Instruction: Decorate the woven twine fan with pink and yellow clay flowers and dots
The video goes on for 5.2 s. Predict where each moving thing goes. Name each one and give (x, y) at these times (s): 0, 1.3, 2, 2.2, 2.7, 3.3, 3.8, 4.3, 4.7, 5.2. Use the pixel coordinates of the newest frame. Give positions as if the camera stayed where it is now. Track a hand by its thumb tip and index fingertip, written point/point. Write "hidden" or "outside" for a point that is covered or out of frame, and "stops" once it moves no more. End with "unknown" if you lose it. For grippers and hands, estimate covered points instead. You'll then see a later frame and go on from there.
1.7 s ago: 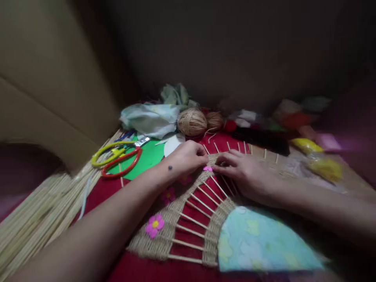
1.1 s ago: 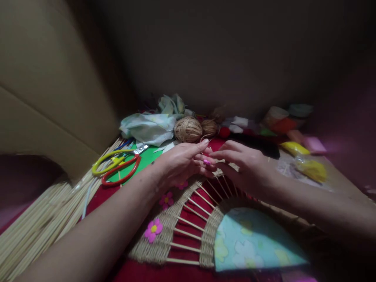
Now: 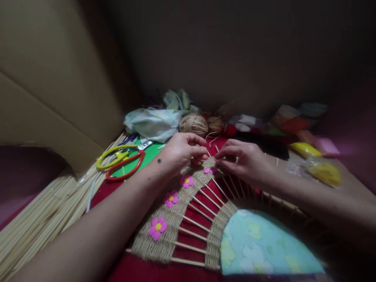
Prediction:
woven twine fan: (249, 205) (249, 205) (249, 205) (249, 205) (248, 208) (259, 209) (257, 209) stops
pink clay petal: hidden hidden (211, 153) (210, 154) (190, 156) (211, 146) (213, 153) (214, 160) (215, 166) (215, 163)
left hand: (209, 152)/(207, 145) (209, 154)/(208, 148) (202, 147)/(195, 152) (198, 154)/(192, 156) (183, 142)/(182, 143) (193, 158)/(206, 150) stops
right hand: (218, 159)/(216, 161) (223, 162)/(208, 160) (212, 153)/(211, 154) (209, 158)/(209, 159) (192, 157)/(193, 158) (210, 149)/(209, 151) (216, 161)/(208, 163) (224, 163)/(209, 160) (228, 165)/(211, 166) (233, 164)/(211, 163)

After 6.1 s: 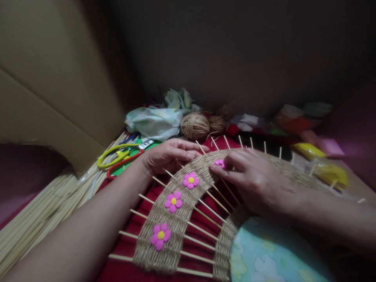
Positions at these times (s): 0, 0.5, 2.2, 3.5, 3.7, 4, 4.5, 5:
woven twine fan: (260, 213) (260, 213) hidden (266, 224) stops
right hand: (226, 174)/(210, 169) (234, 167)/(215, 165) (256, 179)/(233, 161) (255, 186)/(230, 162) (253, 188)/(225, 166) (255, 189)/(229, 167) (251, 189)/(223, 172) (233, 199)/(209, 179)

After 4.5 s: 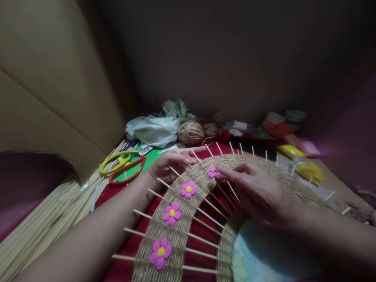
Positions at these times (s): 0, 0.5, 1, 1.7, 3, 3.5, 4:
clear plastic bag of yellow clay: (308, 172) (308, 172) (308, 172) (308, 172) (308, 172) (297, 165) (326, 157)
left hand: (191, 164)/(208, 149) (191, 165)/(207, 150) (191, 163)/(209, 149) (192, 164)/(208, 149) (194, 163)/(204, 150) (192, 156)/(192, 144) (227, 153)/(230, 146)
right hand: (241, 185)/(216, 171) (226, 195)/(205, 178) (232, 183)/(210, 168) (244, 179)/(217, 161) (253, 180)/(227, 162) (300, 168)/(301, 162) (321, 161)/(314, 160)

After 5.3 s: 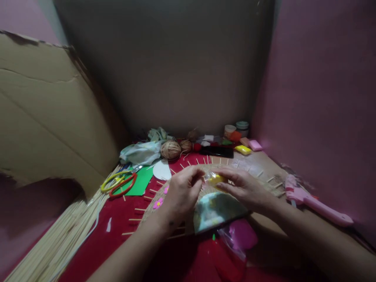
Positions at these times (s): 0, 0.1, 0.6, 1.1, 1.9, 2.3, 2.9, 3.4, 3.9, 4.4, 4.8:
clear plastic bag of yellow clay: (214, 179) (215, 179) (218, 184) (221, 180) (223, 180) (222, 179) (220, 184) (220, 189) stops
left hand: (201, 179)/(206, 181) (206, 180)/(210, 182) (211, 187)/(214, 195) (202, 175)/(196, 181) (200, 171)/(199, 175) (200, 174)/(202, 171) (209, 187)/(215, 185) (214, 191)/(218, 190) (204, 176)/(201, 179) (199, 178)/(200, 175) (201, 177)/(203, 174)
right hand: (216, 184)/(206, 178) (217, 184)/(208, 179) (220, 187)/(208, 179) (224, 183)/(215, 176) (225, 182)/(217, 176) (226, 183)/(218, 177) (223, 187)/(214, 182) (222, 191)/(209, 187) stops

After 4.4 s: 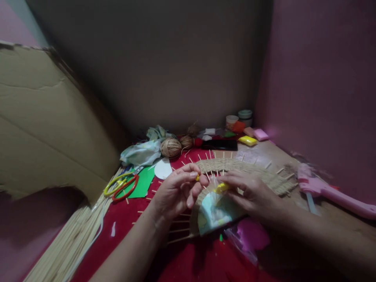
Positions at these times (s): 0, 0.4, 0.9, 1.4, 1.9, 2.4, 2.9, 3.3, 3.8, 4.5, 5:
clear plastic bag of yellow clay: (220, 188) (220, 188) (221, 184) (221, 182) (220, 186) (220, 188) (220, 187) (218, 188) (245, 145) (242, 144) (251, 153)
left hand: (199, 177)/(200, 174) (201, 176)/(203, 172) (200, 172)/(201, 167) (208, 180)/(210, 182) (211, 191)/(213, 191) (215, 191)/(220, 191) (201, 173)/(201, 178) (197, 169)/(197, 176) (193, 169)/(193, 163) (191, 166)/(193, 162) (187, 159)/(187, 159)
right hand: (227, 190)/(212, 185) (228, 190)/(212, 183) (226, 186)/(215, 182) (225, 185)/(215, 180) (225, 187)/(214, 182) (223, 191)/(209, 185) (225, 187)/(213, 183) (225, 188)/(212, 184) (246, 150)/(242, 149) (236, 144)/(231, 143) (190, 172)/(184, 170)

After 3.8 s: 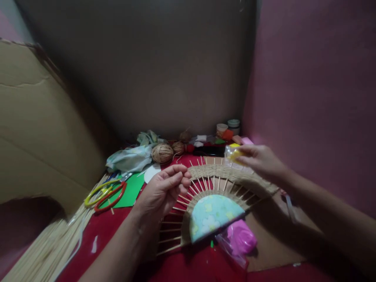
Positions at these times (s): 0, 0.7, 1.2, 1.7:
clear plastic bag of yellow clay: (234, 153) (231, 152) (238, 161) (238, 161)
left hand: (185, 176)/(185, 171) (183, 174)/(186, 170) (180, 167)/(180, 166) (178, 168)/(177, 160)
right hand: (234, 157)/(231, 157) (225, 152)/(221, 151) (183, 179)/(177, 177) (173, 175)/(172, 179)

